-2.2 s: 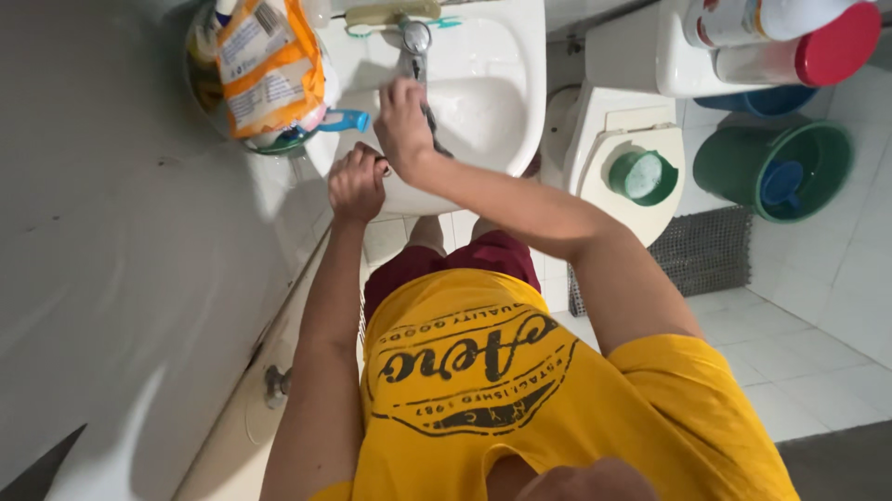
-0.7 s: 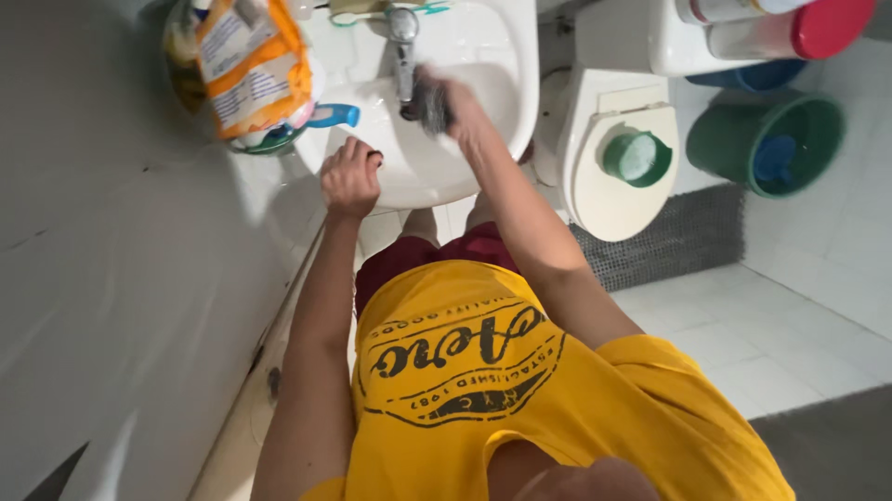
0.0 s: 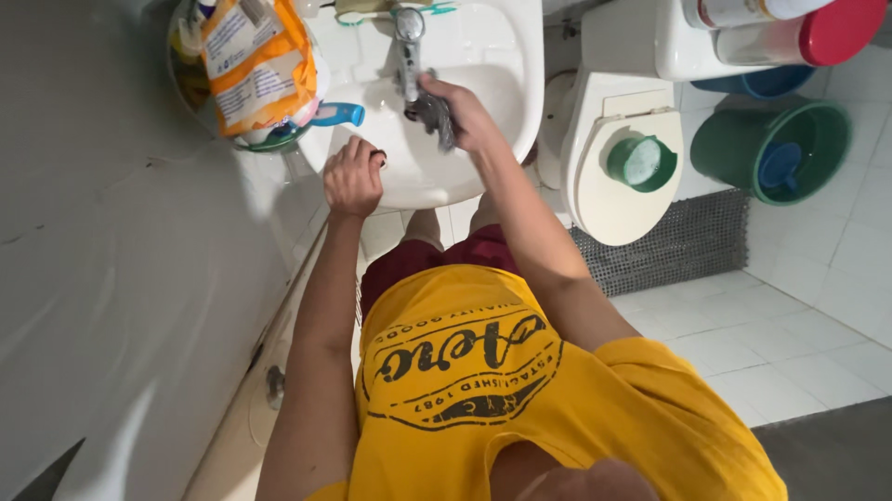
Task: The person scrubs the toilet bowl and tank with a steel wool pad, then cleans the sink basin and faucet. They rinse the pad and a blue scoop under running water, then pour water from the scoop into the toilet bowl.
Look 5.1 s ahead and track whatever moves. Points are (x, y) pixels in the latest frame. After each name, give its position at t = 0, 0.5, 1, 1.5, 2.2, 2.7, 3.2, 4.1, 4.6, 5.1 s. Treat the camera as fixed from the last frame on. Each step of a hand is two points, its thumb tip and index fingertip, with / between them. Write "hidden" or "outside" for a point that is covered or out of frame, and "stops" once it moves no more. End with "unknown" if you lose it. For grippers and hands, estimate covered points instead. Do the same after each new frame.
gray steel wool pad: (433, 114) (435, 136) (434, 123) (435, 68) (428, 137) (428, 130) (459, 73) (472, 105) stops
small dark brown ring band: (381, 156) (381, 156) (378, 156) (380, 155) (379, 156) (380, 164) (382, 162) (418, 138) (413, 92) (415, 69)
left hand: (381, 154)/(375, 154) (381, 152)/(374, 152) (380, 152)/(372, 153) (383, 152)/(375, 153) (382, 153)/(375, 155) (386, 162)/(375, 161) (389, 160)/(377, 159) (415, 137)/(413, 132) (399, 95)/(394, 87) (400, 77)/(396, 71)
right hand: (428, 73)/(418, 81) (423, 80)/(426, 76) (436, 68)/(435, 65) (421, 82)/(422, 51) (414, 87)/(407, 75) (413, 84)/(410, 74) (464, 79)/(455, 42) (422, 142)/(424, 135) (428, 92)/(428, 86) (428, 77)/(427, 73)

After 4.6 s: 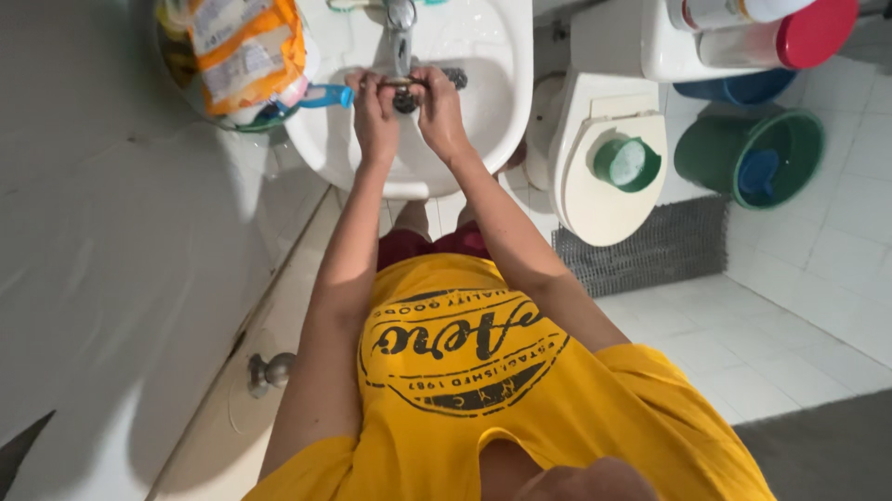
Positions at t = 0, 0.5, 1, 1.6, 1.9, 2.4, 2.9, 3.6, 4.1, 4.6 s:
gray steel wool pad: (449, 79) (449, 79) (401, 133) (462, 137) (489, 138) (517, 128) (484, 172) (600, 196) (603, 168) (603, 168)
small dark brown ring band: (399, 82) (401, 58) (399, 61) (399, 61) (399, 61) (399, 61) (399, 61) (399, 61) hidden hidden
left hand: (387, 86)/(382, 78) (388, 68)/(384, 62) (362, 131)/(359, 111) (362, 136)/(350, 109) (396, 153)/(381, 126) (483, 153)/(483, 118) (486, 139)/(489, 111) (557, 241)/(568, 207) (631, 249)/(639, 228) (712, 227)/(727, 209)
right hand: (415, 83)/(416, 77) (417, 70)/(416, 65) (397, 154)/(385, 135) (391, 171)/(381, 158) (477, 165)/(473, 140) (485, 121)/(510, 110) (471, 149)/(469, 150) (600, 200)/(599, 199) (620, 223)/(609, 220) (714, 217)/(699, 214)

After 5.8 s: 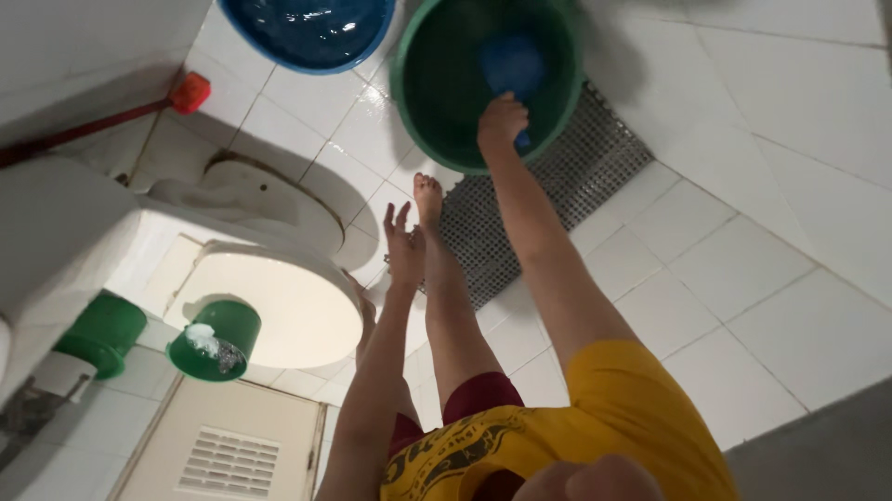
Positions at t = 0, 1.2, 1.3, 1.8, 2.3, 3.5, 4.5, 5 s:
blue plastic scoop: (513, 65) (259, 403) (192, 448) outside outside outside outside outside
left hand: (416, 229)/(405, 203) (256, 428)/(224, 415) (198, 461)/(158, 458) outside outside outside outside outside
right hand: (496, 107)/(509, 100) (332, 392)/(361, 406) (263, 432)/(292, 438) outside outside outside outside outside

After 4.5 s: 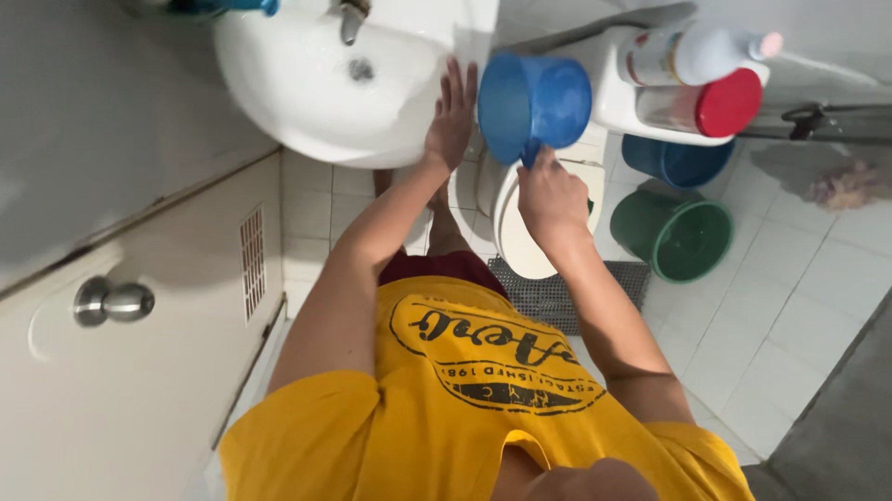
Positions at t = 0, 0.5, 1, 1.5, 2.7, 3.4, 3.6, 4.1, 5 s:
blue plastic scoop: (534, 106) (561, 130) (569, 152) (564, 150) (663, 301) (741, 334) (749, 303) (765, 266) (812, 277)
left hand: (454, 107)/(465, 67) (475, 73)/(480, 38) (481, 139)/(499, 86) (327, 147)/(329, 126) (548, 243)/(559, 224) (644, 307)/(653, 290) (669, 295)/(679, 279) (720, 273)/(727, 266) (759, 292)/(746, 270)
right hand: (521, 171)/(549, 148) (553, 184)/(561, 180) (551, 202)/(561, 186) (529, 206)/(545, 187) (576, 302)/(571, 304) (661, 331)/(650, 328) (672, 305)/(663, 304) (698, 265)/(701, 268) (749, 306)/(750, 307)

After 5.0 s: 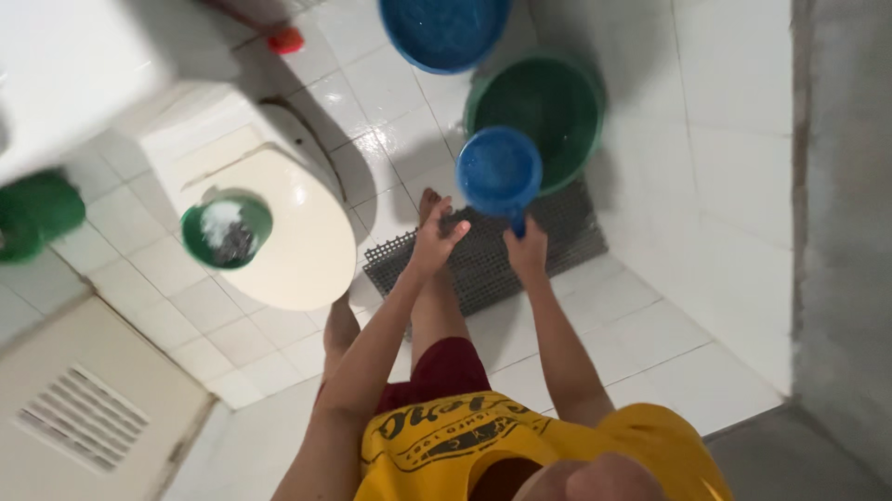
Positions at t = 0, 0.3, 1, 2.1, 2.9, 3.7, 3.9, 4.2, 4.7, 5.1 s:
blue plastic scoop: (499, 170) (350, 261) outside outside outside outside stops
left hand: (463, 224)/(446, 199) (336, 276)/(318, 267) outside outside outside outside outside outside outside outside
right hand: (506, 230)/(514, 226) (395, 320)/(403, 306) outside outside outside outside outside outside outside outside

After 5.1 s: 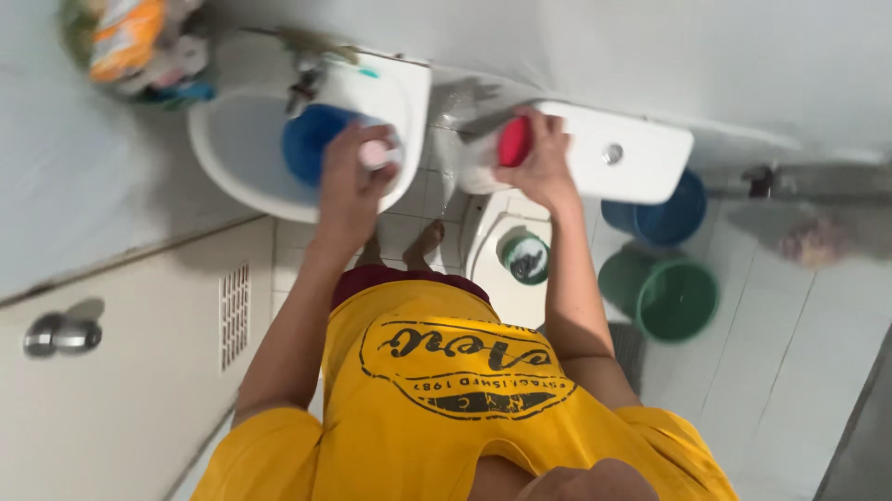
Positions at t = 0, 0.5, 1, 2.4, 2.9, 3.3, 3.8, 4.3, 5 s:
blue plastic scoop: (318, 143) (318, 143) (318, 143) (281, 176) (297, 179) (296, 185) (309, 166) (339, 205) (413, 227)
white bottle with pink cap: (376, 156) (184, 204) (197, 175) (235, 65) (284, 89) (278, 83) (250, 75) (301, 110) (311, 90)
clear jar with red lid: (500, 150) (241, 53) (190, 46) (171, 64) stops
left hand: (394, 167)/(387, 143) (217, 200)/(193, 177) (231, 189)/(217, 166) (245, 61)/(241, 34) (296, 76)/(290, 51) (291, 74)/(280, 48) (261, 68)/(249, 47) (308, 87)/(302, 63) (336, 166)/(315, 143)
right hand: (495, 176)/(518, 109) (246, 91)/(254, 5) (227, 94)/(205, 48) (296, 189)/(296, 207) (298, 211)/(311, 219) (312, 202)/(314, 220) (323, 193)/(328, 208) (346, 249)/(365, 252) (407, 281)/(415, 274)

